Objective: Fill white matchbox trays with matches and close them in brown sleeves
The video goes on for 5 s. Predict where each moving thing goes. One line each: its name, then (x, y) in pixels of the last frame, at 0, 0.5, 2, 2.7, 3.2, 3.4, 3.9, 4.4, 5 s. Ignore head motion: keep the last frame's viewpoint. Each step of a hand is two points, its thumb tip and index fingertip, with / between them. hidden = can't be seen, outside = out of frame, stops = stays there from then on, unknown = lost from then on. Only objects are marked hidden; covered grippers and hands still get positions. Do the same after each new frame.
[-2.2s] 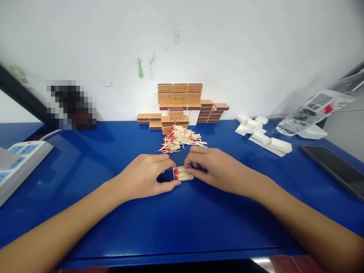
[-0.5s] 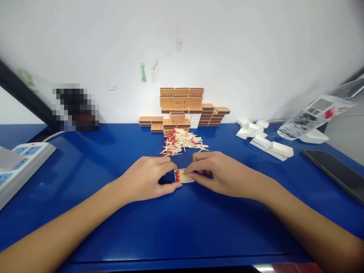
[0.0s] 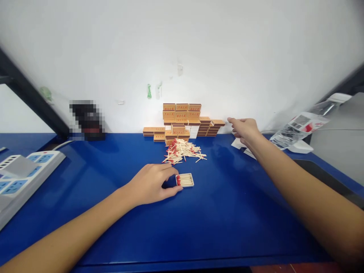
white matchbox tray: (185, 180) (185, 178) (198, 160) (197, 159) (197, 158) hidden hidden hidden hidden
brown matchbox sleeve: (218, 122) (206, 136) (180, 162) (180, 160) (180, 159) (186, 166) (150, 133) (146, 138) (148, 137)
left hand: (181, 187)/(178, 179) (181, 171)/(177, 150) (179, 171)/(179, 156) (181, 168)/(179, 153) (181, 167)/(179, 151) (185, 173)/(186, 156) (152, 138)/(150, 130) (146, 141)/(142, 135) (155, 149)/(154, 148)
right hand: (225, 119)/(231, 123) (209, 132)/(218, 139) (202, 167)/(197, 157) (196, 159)/(192, 155) (200, 153)/(188, 148) (195, 163)/(186, 148) (194, 162)/(186, 156) (192, 164)/(190, 166) (209, 145)/(208, 149)

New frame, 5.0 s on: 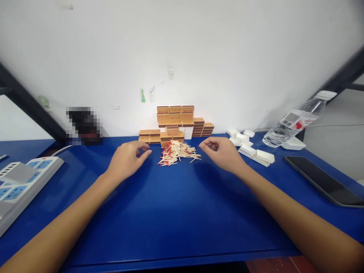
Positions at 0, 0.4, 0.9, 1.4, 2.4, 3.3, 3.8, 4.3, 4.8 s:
white matchbox tray: (242, 137) (240, 137) (238, 137) (221, 145) (184, 183) (184, 183) (183, 181) stops
small bunch of red-tipped matches: hidden hidden hidden hidden (188, 151) (191, 149) (189, 167) (181, 182) hidden
red-tipped match: hidden hidden hidden hidden hidden (194, 169) (192, 169) (191, 169) (181, 179)
left hand: (150, 151)/(149, 150) (160, 164)/(159, 164) (162, 167)/(159, 166) (164, 168)/(160, 167) (177, 193)/(176, 172) (180, 190)/(180, 174) (179, 188)/(178, 177) (180, 191)/(175, 180) (182, 197)/(175, 190)
right hand: (201, 146)/(201, 150) (208, 124)/(212, 124) (230, 145)/(232, 139) (217, 150)/(216, 137) (190, 155)/(192, 154) (195, 151)/(196, 151) (189, 170)/(191, 172) (193, 170)/(197, 170) (178, 171)/(187, 179)

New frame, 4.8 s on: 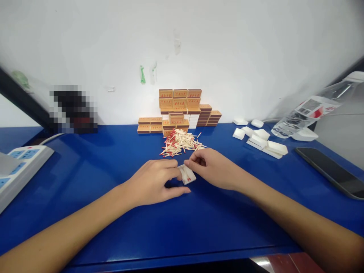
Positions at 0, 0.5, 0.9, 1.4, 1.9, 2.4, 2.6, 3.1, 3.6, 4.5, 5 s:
small bunch of red-tipped matches: hidden hidden hidden hidden hidden (198, 148) (200, 149) (209, 143) (188, 168) (184, 173) (185, 175)
left hand: (188, 190)/(179, 183) (188, 187)/(178, 169) (184, 174)/(180, 162) (183, 176)/(179, 163) (183, 181)/(177, 169) stops
right hand: (184, 162)/(193, 171) (190, 167)/(201, 177) (196, 153)/(197, 157) (192, 173)/(187, 175) (195, 164)/(196, 169) (204, 150)/(206, 150) (204, 150)/(207, 152) (213, 143)/(218, 145) (194, 169)/(198, 170) (189, 175)/(190, 177) (191, 173)/(193, 176)

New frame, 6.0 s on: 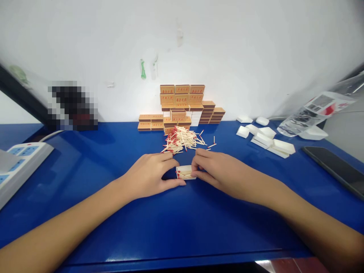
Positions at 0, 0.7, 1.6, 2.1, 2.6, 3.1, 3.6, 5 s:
red-tipped match: hidden hidden (204, 158) (188, 172) (188, 173) hidden hidden hidden
red-tipped match: (212, 146) (212, 146) (212, 146) (212, 146) (212, 146) (212, 145) (203, 151) hidden
left hand: (184, 182)/(177, 169) (184, 181)/(175, 172) (186, 182)/(177, 170) (191, 194)/(176, 185) (185, 180)/(180, 171) (183, 178)/(179, 169) (189, 183)/(179, 169) (182, 174)/(180, 165)
right hand: (194, 171)/(198, 175) (182, 173)/(187, 178) (206, 158)/(211, 159) (186, 165)/(192, 173) (194, 170)/(202, 178) (216, 145)/(215, 146) (206, 149)/(207, 151) (200, 150)/(200, 153)

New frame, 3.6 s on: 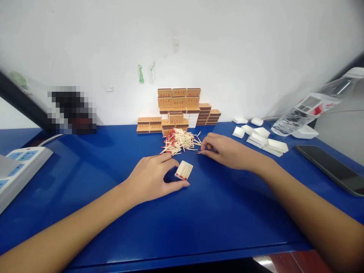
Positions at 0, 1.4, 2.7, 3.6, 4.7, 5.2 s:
small bunch of red-tipped matches: hidden hidden hidden (198, 141) (188, 164) (187, 168)
left hand: (188, 183)/(178, 170) (181, 175)/(179, 166) stops
right hand: (203, 150)/(205, 152) (198, 151)/(198, 154) (192, 157)/(194, 162) (203, 141)/(204, 144) (195, 161)/(198, 167) (194, 155)/(195, 157)

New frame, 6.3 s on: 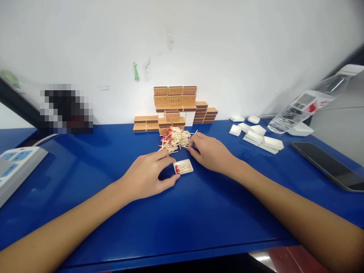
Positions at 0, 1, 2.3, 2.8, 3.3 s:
right hand: (190, 147)/(191, 148) (193, 145)/(195, 148) (188, 165)/(190, 168) (187, 166)/(188, 171) (186, 166)/(186, 171)

